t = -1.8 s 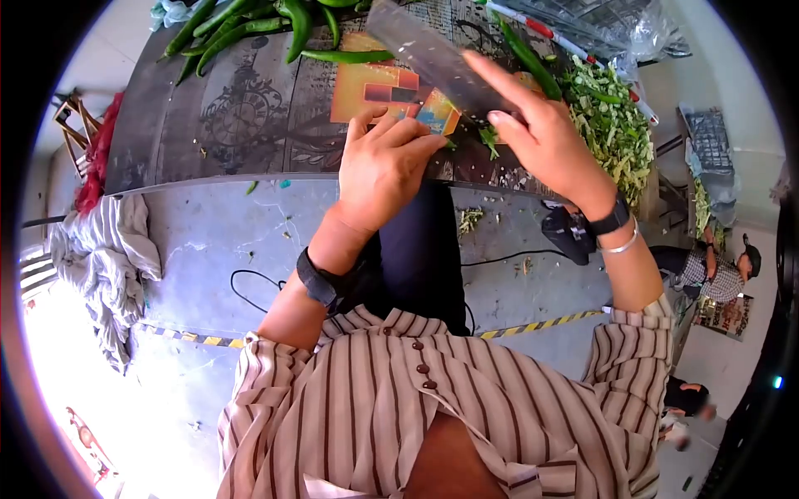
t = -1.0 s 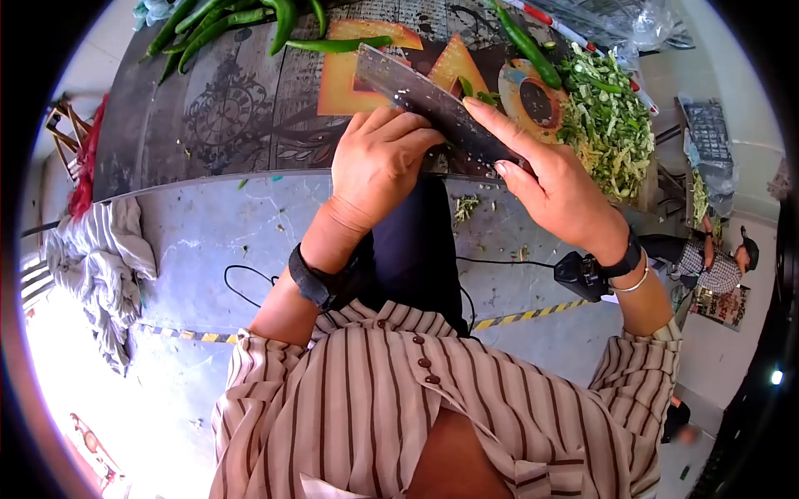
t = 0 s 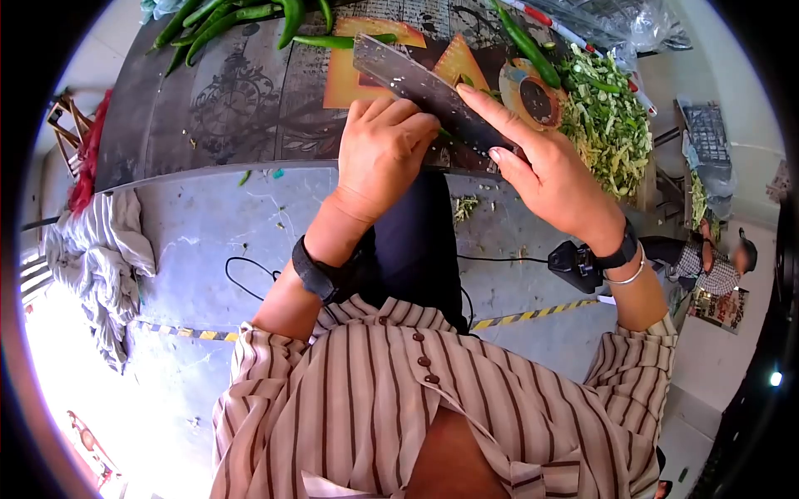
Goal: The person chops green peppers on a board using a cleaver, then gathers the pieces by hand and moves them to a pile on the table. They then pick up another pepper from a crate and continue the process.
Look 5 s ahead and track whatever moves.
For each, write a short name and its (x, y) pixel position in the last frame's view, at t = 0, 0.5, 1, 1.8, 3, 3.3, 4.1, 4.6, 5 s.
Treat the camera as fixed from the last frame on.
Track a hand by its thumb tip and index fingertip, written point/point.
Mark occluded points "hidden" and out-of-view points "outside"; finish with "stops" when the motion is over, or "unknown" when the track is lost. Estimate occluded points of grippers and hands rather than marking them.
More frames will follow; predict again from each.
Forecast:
steel cleaver with wooden handle: (432, 97) (414, 75) (429, 93) (428, 90) (507, 90) (501, 91) (483, 76) (483, 78) (474, 55)
partly sliced green pepper: (444, 135) (442, 134) (440, 137) hidden (469, 118) (467, 120) (458, 132) (457, 124) (456, 115)
left hand: (430, 134)/(432, 128) (427, 133)/(432, 124) (423, 133)/(431, 128) (418, 138)/(429, 130) (463, 120)/(471, 110) (465, 120)/(471, 111) (465, 120)/(468, 114) (459, 115)/(466, 110) (456, 113)/(462, 106)
right hand: (499, 154)/(468, 88) (479, 131)/(446, 69) (495, 148)/(462, 84) (492, 148)/(462, 86) (536, 160)/(536, 94) (527, 157)/(529, 89) (510, 129)/(506, 62) (508, 133)/(505, 64) (498, 107)/(497, 47)

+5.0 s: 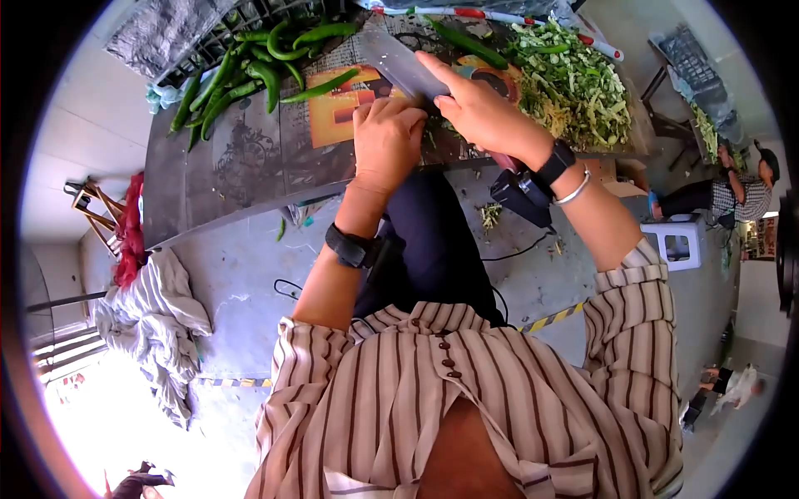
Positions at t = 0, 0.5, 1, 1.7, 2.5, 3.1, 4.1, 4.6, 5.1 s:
steel cleaver with wooden handle: (407, 70) (510, 77) (528, 133) (532, 145) (463, 153) (474, 123) (422, 112) (416, 113) (414, 113)
long green pepper: (322, 87) (322, 87) (322, 87) (318, 90) (350, 103) (409, 134) (427, 143) stops
left hand: (419, 121)/(421, 114) (416, 117)/(416, 101) (426, 122)/(424, 98) (410, 91)/(419, 76) (341, 110)/(348, 99) (412, 146)/(421, 132) (413, 146)/(413, 138) stops
right hand: (442, 103)/(423, 56) (530, 119)/(536, 75) (547, 179)/(555, 142) (549, 192)/(559, 156) (498, 206)/(496, 154) (508, 172)/(506, 119) (480, 157)/(448, 102) (478, 155)/(442, 101) (474, 150)/(439, 99)

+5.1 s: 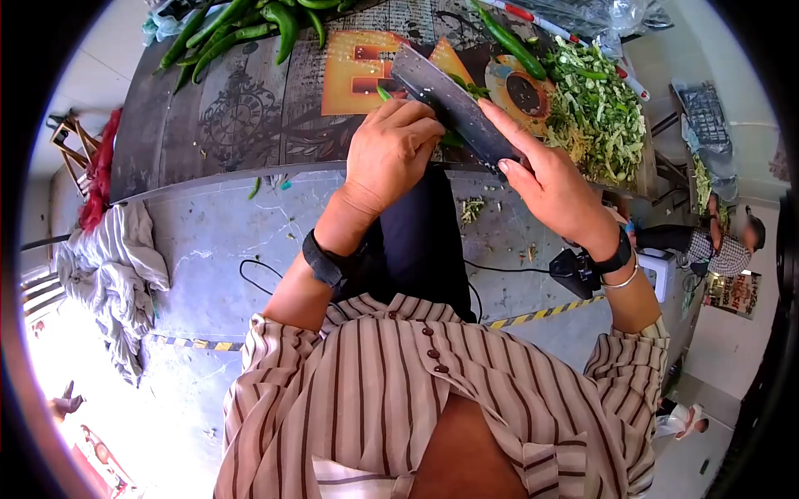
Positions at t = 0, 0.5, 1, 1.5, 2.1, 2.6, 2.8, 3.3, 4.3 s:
steel cleaver with wooden handle: (453, 106) (452, 106) (450, 104) (446, 101) (442, 95) (438, 93) (436, 92) (451, 77) (429, 86)
right hand: (505, 163)/(487, 99) (504, 164)/(484, 100) (505, 161)/(483, 100) (502, 158)/(478, 94) (503, 155)/(475, 93) (495, 149)/(472, 87) (494, 148)/(469, 87) (498, 138)/(484, 76) (472, 136)/(494, 135)

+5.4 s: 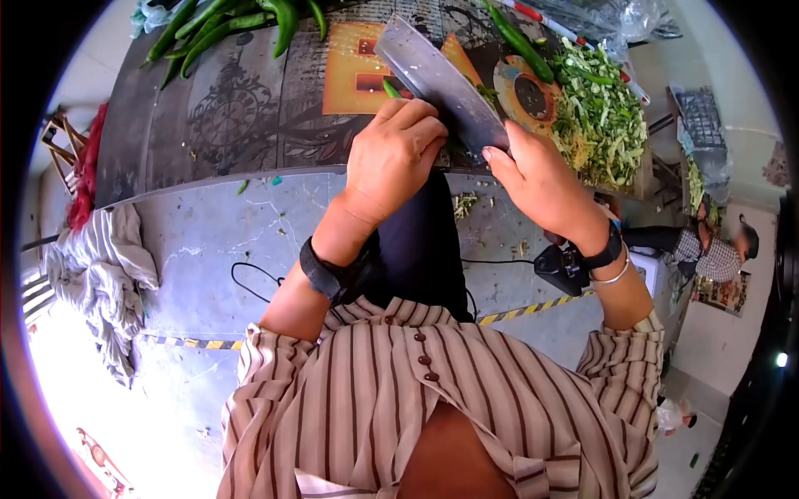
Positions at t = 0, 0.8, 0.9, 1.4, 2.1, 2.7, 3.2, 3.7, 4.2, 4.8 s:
steel cleaver with wooden handle: (443, 87) (428, 76) (439, 74) (446, 83) (459, 62) (437, 86) (411, 59) (433, 81) (429, 83) (446, 82)
long green pepper: (395, 92) (434, 135) (436, 132) (437, 132) (440, 131) (435, 136) (436, 134) (434, 132) (417, 120) (420, 120)
left hand: (438, 139)/(439, 134) (418, 132)/(424, 122) (419, 130)/(425, 123) (425, 128)/(427, 120) (424, 128)/(424, 122) (423, 128)/(423, 120) (422, 126)/(423, 120) (422, 126)/(423, 120) (400, 111)/(402, 98) (400, 114)/(406, 96)
right hand: (483, 152)/(508, 150) (469, 133)/(493, 133) (475, 128)/(497, 131) (485, 145)/(506, 149) (488, 124)/(507, 130) (481, 144)/(503, 148) (450, 109)/(476, 110) (471, 145)/(494, 146) (470, 139)/(495, 141) (485, 139)/(507, 147)

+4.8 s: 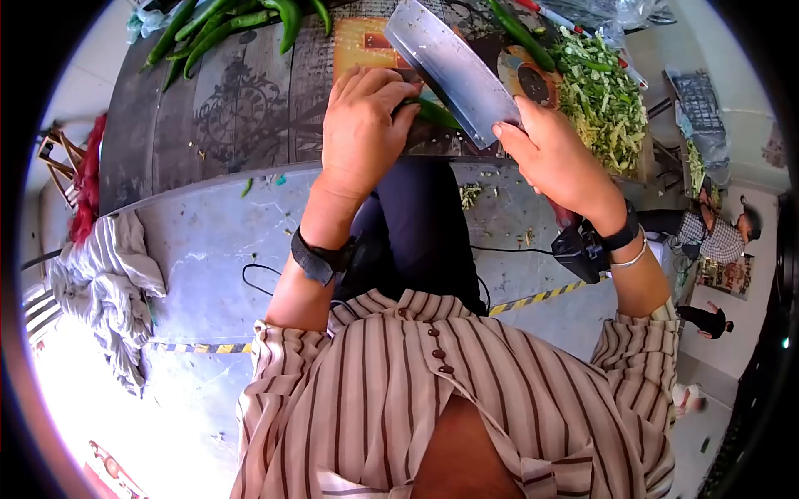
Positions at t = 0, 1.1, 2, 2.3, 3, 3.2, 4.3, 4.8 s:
steel cleaver with wooden handle: (454, 72) (453, 68) (428, 65) (451, 50) (425, 69) (423, 45) (422, 70) (413, 54)
left hand: (410, 105)/(414, 87) (415, 105)/(414, 95) (415, 107)/(414, 98) (416, 109)/(414, 100) stops
right hand: (495, 127)/(516, 134) (493, 125)/(514, 131) (467, 118)/(490, 116) (484, 104)/(497, 116) (465, 126)/(490, 122) (459, 97)/(478, 107) (460, 121)/(480, 124) (433, 106)/(449, 109)

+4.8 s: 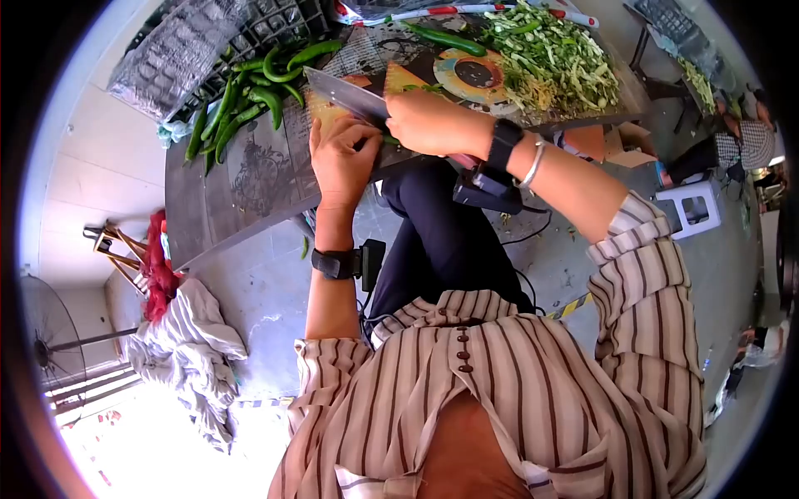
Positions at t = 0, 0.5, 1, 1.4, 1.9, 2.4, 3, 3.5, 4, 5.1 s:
steel cleaver with wooden handle: (352, 97) (369, 98) (368, 108) (362, 108) (357, 81) (364, 115) (335, 92) (355, 114) (333, 88) (503, 134)
long green pepper: (388, 140) (392, 138) (385, 137) (385, 139) (384, 139) (382, 141) (383, 141) (384, 144) (381, 136) (414, 111)
left hand: (376, 135)/(375, 133) (379, 135)/(376, 132) (370, 136)/(367, 129) (370, 139)/(369, 133) (369, 139)/(369, 133) (370, 138)/(369, 135) (369, 137)/(368, 134) (369, 140)/(369, 137) (367, 138)/(368, 133) (402, 134)/(402, 95)
right hand: (383, 126)/(401, 124) (401, 124)/(421, 122) (408, 134)/(430, 127) (404, 130)/(424, 123) (391, 104)/(410, 104) (407, 134)/(426, 125) (377, 114)/(394, 114) (399, 134)/(423, 128) (371, 107)/(389, 110) (522, 167)/(523, 176)

